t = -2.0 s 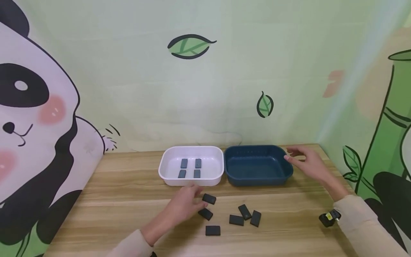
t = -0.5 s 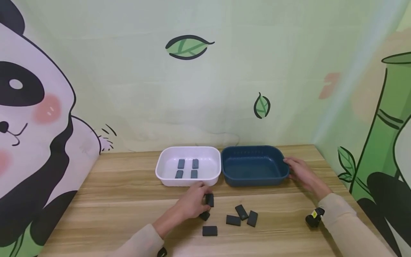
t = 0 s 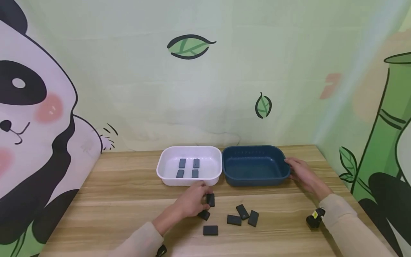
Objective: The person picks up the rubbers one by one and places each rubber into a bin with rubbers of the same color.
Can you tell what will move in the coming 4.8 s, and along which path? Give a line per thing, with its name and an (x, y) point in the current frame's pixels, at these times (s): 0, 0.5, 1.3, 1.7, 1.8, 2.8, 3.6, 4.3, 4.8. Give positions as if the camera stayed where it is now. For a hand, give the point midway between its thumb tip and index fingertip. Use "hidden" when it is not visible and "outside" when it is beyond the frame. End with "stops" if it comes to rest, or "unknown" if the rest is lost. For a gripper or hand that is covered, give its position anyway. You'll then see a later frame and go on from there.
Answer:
black rectangular rubber: (211, 200) (211, 200) (213, 203) (229, 196) (233, 186) (240, 159) (241, 162) stops
left hand: (208, 195) (208, 195) (211, 198) (225, 190) (229, 182) (237, 157) stops

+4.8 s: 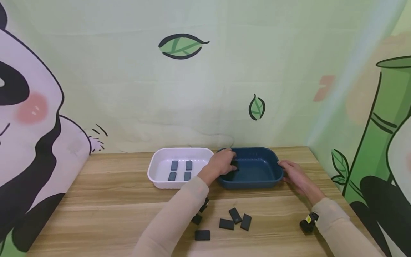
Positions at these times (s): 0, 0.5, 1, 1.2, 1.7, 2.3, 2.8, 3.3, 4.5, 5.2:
black rectangular rubber: (235, 216) (235, 216) (235, 216) (235, 216) (235, 216) (235, 215) (235, 214) (235, 211) (243, 189) (244, 164)
left hand: (231, 160) (232, 159) (224, 174) (223, 179) (228, 204) (231, 210) (232, 208) (230, 205) (236, 185) (238, 161)

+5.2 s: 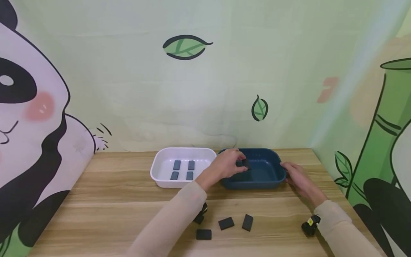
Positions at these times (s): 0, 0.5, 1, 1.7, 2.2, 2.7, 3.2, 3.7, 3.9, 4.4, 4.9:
left hand: (241, 161) (241, 159) (242, 160) (241, 162) (240, 162) (244, 163) (247, 181) (244, 205) (243, 214) stops

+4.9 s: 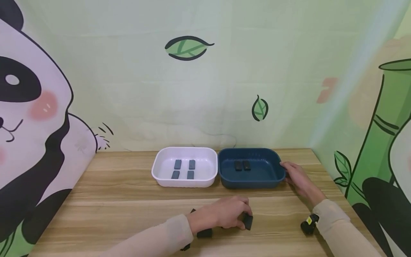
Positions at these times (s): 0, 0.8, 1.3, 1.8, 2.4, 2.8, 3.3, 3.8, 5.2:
black rectangular rubber: (248, 221) (248, 221) (251, 207) (255, 171) (259, 157) (257, 160) (255, 163) stops
left hand: (242, 215) (242, 215) (245, 201) (251, 169) (254, 155) (251, 157) (250, 160) (250, 162) (244, 158)

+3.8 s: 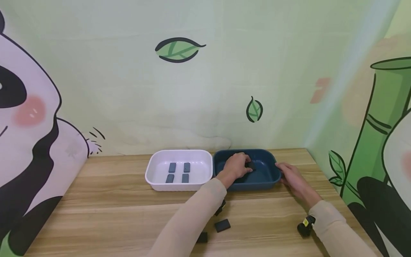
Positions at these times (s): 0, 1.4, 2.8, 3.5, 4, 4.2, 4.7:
left hand: (246, 163) (239, 159) (186, 209) (192, 214) (195, 211) (194, 211) (196, 207)

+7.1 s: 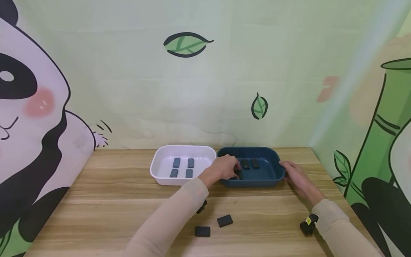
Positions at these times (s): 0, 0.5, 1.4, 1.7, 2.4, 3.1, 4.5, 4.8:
black rectangular rubber: (202, 231) (202, 231) (202, 231) (202, 231) (202, 231) (202, 231) (213, 224) (225, 208)
left hand: (234, 170) (234, 170) (225, 166) (213, 173) (196, 202) (199, 220) (211, 216) (222, 202)

